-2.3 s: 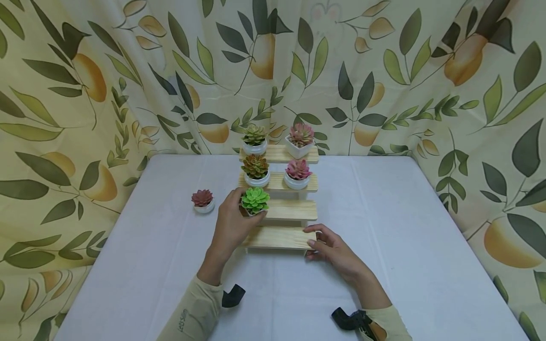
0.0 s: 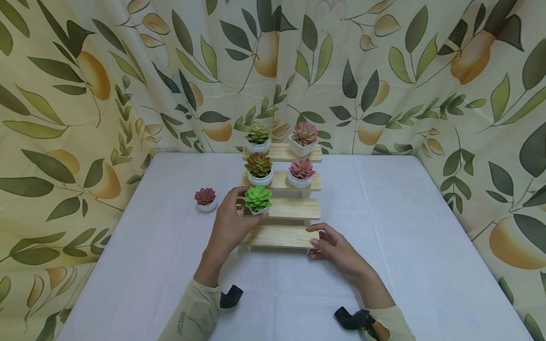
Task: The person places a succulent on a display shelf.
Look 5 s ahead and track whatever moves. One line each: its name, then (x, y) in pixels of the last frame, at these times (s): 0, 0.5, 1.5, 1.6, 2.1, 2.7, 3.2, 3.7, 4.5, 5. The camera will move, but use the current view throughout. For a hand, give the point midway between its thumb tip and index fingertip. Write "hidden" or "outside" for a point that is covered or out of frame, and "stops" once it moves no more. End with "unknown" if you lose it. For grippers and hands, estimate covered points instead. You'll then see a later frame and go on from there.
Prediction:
left hand: (267, 201) (262, 206) (227, 205) (222, 205) (206, 207) (202, 207) (206, 206) (213, 203) (216, 198) (219, 197)

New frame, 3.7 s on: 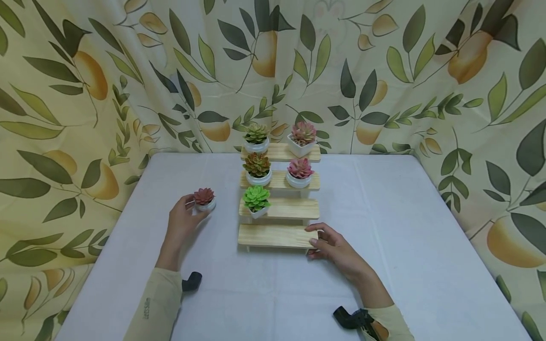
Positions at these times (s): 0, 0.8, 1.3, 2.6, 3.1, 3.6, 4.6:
left hand: (211, 203) (215, 198) (217, 198) (217, 201) (218, 198) (220, 196) (227, 201)

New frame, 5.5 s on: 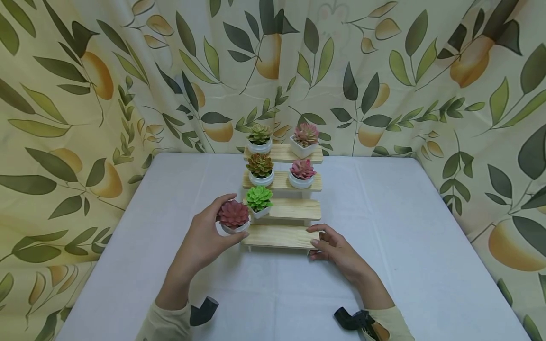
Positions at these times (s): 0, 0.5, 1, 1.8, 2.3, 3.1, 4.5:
dark red succulent in a white pot: (234, 217) (242, 221) (256, 225) (273, 228) (281, 224) (291, 215) (300, 205)
left hand: (252, 215) (261, 220) (274, 224) (291, 227) (298, 223) (307, 215) (312, 205)

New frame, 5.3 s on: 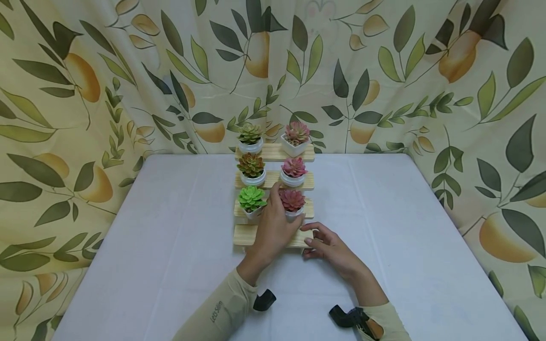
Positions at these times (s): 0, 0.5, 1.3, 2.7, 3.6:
left hand: (302, 198) (302, 196) (302, 196) (298, 212) unknown

